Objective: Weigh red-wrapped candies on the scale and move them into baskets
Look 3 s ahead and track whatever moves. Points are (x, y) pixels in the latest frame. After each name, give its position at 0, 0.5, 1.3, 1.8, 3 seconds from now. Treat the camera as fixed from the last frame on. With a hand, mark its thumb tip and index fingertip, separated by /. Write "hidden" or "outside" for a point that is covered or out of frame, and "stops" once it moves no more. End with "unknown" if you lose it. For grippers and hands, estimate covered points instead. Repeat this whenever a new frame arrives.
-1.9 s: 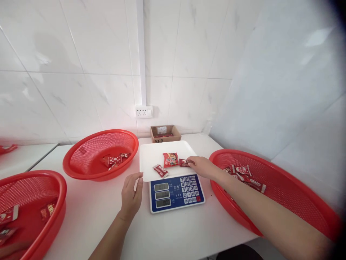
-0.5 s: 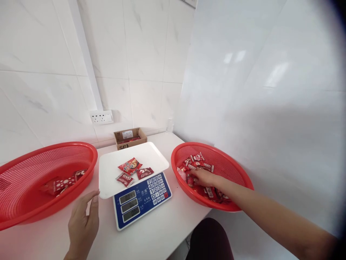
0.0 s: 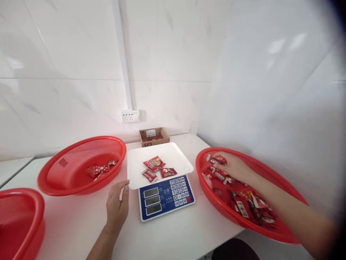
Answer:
small red candy with white ends: (150, 175) (150, 175) (150, 175) (150, 175) (144, 165)
long red candy with white lettering: (215, 160) (172, 164) stops
small orange candy: (221, 159) (177, 155) (162, 168) stops
left hand: (126, 188)/(128, 183) (125, 188)/(127, 183) (127, 188)/(130, 184) (133, 189)/(136, 183) (173, 168)/(171, 160)
right hand: (214, 165)/(211, 160) (174, 157)/(170, 153) (184, 220)/(182, 216) (183, 230)/(177, 226) (186, 235)/(180, 234)

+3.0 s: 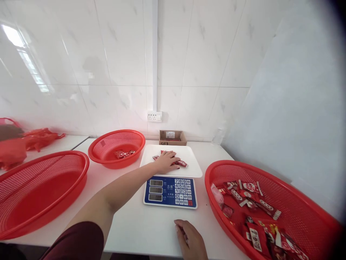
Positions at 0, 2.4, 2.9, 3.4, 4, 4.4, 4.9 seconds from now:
small red candy with white ends: (156, 158) (158, 161) (158, 161) (157, 158) (156, 156) (155, 154) (119, 166)
small orange candy: (170, 164) (170, 164) (170, 164) (158, 167) (161, 161) (145, 167) (124, 173)
red plastic basket: (117, 148) (54, 154) (36, 168) stops
red plastic basket: (41, 191) (41, 191) (110, 165) (106, 165) stops
left hand: (180, 167)/(181, 160) (84, 153)/(77, 154) (101, 151)/(95, 146) (158, 169)/(160, 166) (158, 164)/(161, 159) (151, 157)/(153, 152) (155, 204)/(160, 200)

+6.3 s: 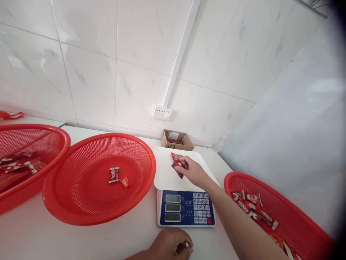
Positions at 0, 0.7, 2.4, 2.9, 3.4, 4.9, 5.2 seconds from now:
large red snack packet: (177, 158) (177, 161) (109, 178) stops
dark red candy packet: (179, 170) (127, 170) stops
long red candy with white lettering: (184, 165) (103, 170) stops
dark red square candy packet: hidden hidden hidden hidden hidden (162, 164) (171, 168)
right hand: (176, 166)/(179, 166) (175, 164)/(173, 156) (283, 248)/(269, 228) (279, 208)/(272, 210) (267, 221)/(267, 220) (164, 174)/(160, 163) (170, 176)/(167, 166)

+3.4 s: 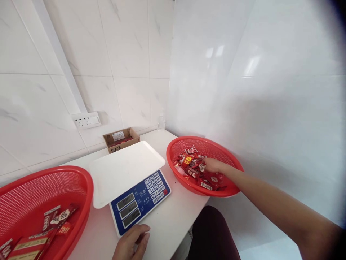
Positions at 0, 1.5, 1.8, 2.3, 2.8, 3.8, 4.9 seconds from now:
dark red square candy packet: hidden (102, 180) (114, 177) stops
handful of red candies: hidden hidden hidden hidden hidden (208, 178) (168, 152)
left hand: (149, 235)/(150, 232) (148, 242)/(153, 235) (148, 241)/(152, 232) (72, 224)/(66, 219) (102, 219)/(104, 208) (112, 219)/(113, 209) (113, 222)/(119, 216)
right hand: (199, 164)/(200, 163) (100, 192)/(96, 182) (108, 189)/(106, 179) (193, 167)/(189, 157) (206, 189)/(201, 178) (211, 191)/(207, 180) (163, 158)/(165, 155)

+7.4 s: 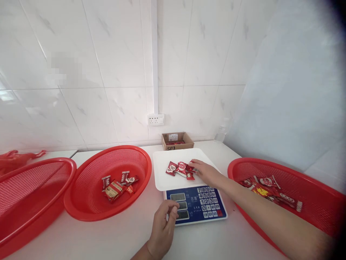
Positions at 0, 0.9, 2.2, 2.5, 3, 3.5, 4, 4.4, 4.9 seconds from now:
dark red square candy packet: (172, 168) (172, 169) (179, 171) stops
red and white candy packet: (182, 168) (180, 161) stops
handful of red candies: (190, 170) (195, 162) stops
left hand: (175, 207)/(179, 207) (176, 208)/(180, 210) (178, 210)/(182, 211) (182, 212)/(183, 211) (183, 211)/(182, 210) stops
right hand: (197, 172)/(187, 165) (176, 177)/(172, 167) (203, 166)/(199, 159) unknown

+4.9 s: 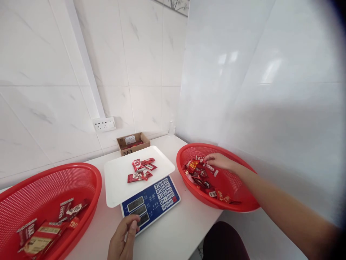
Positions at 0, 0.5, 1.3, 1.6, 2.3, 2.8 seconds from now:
small red-orange candy: (224, 196) (224, 196) hidden hidden (232, 200) (202, 163)
right hand: (206, 163)/(203, 163) (216, 170)/(219, 167) (230, 193)/(223, 191) (231, 199)/(227, 197) (232, 200)/(228, 199) (201, 161)/(202, 162)

